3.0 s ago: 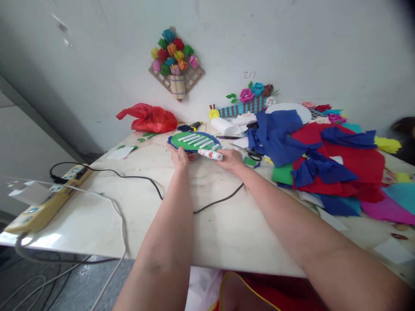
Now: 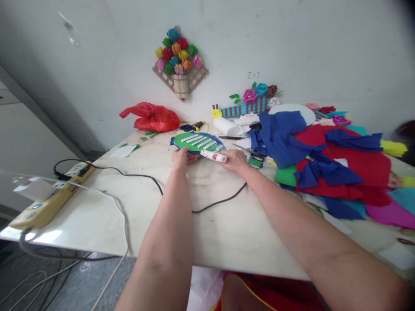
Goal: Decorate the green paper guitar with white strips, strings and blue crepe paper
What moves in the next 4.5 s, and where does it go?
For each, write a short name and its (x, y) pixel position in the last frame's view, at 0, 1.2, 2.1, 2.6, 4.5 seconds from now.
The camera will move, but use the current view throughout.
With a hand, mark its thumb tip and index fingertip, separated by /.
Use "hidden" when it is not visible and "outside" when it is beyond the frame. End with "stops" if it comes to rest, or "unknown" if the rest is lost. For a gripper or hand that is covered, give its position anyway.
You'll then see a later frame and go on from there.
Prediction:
green paper guitar with white strips and blue trim: (197, 146) (197, 145) (197, 146) (197, 146) (208, 146)
white hot glue gun: (215, 156) (214, 157) (213, 157) (223, 150) (234, 140)
left hand: (189, 149)/(191, 147) (190, 149)/(192, 148) (193, 149)/(192, 148) (192, 149)/(191, 147) (215, 151)/(210, 152)
right hand: (220, 160)/(220, 159) (220, 160)/(219, 159) (220, 158)/(220, 158) (226, 155)/(225, 152) (225, 148)/(226, 149)

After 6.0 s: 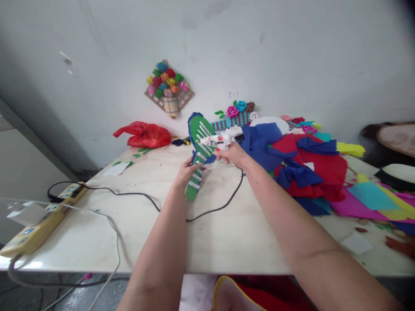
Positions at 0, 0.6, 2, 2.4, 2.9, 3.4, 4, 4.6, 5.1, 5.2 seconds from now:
white hot glue gun: (220, 140) (220, 144) (217, 144) (216, 144) (216, 144) stops

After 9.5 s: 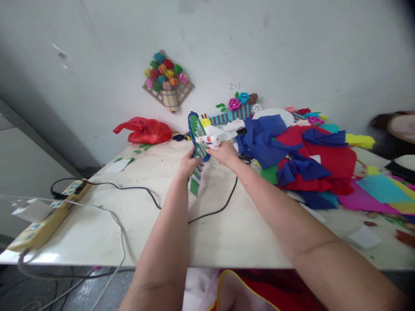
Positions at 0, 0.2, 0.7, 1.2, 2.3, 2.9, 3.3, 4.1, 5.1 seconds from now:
white hot glue gun: (211, 141) (211, 141) (211, 142) (210, 142) (206, 152) (207, 154) (209, 153) (208, 157) (206, 157)
right hand: (208, 150)/(212, 148) (207, 149)/(212, 148) (206, 150)/(211, 150) (206, 150)/(211, 149) (212, 156)/(214, 153) (211, 158)/(214, 156) (215, 157)/(215, 155) (212, 160)/(214, 157) (211, 161)/(213, 158)

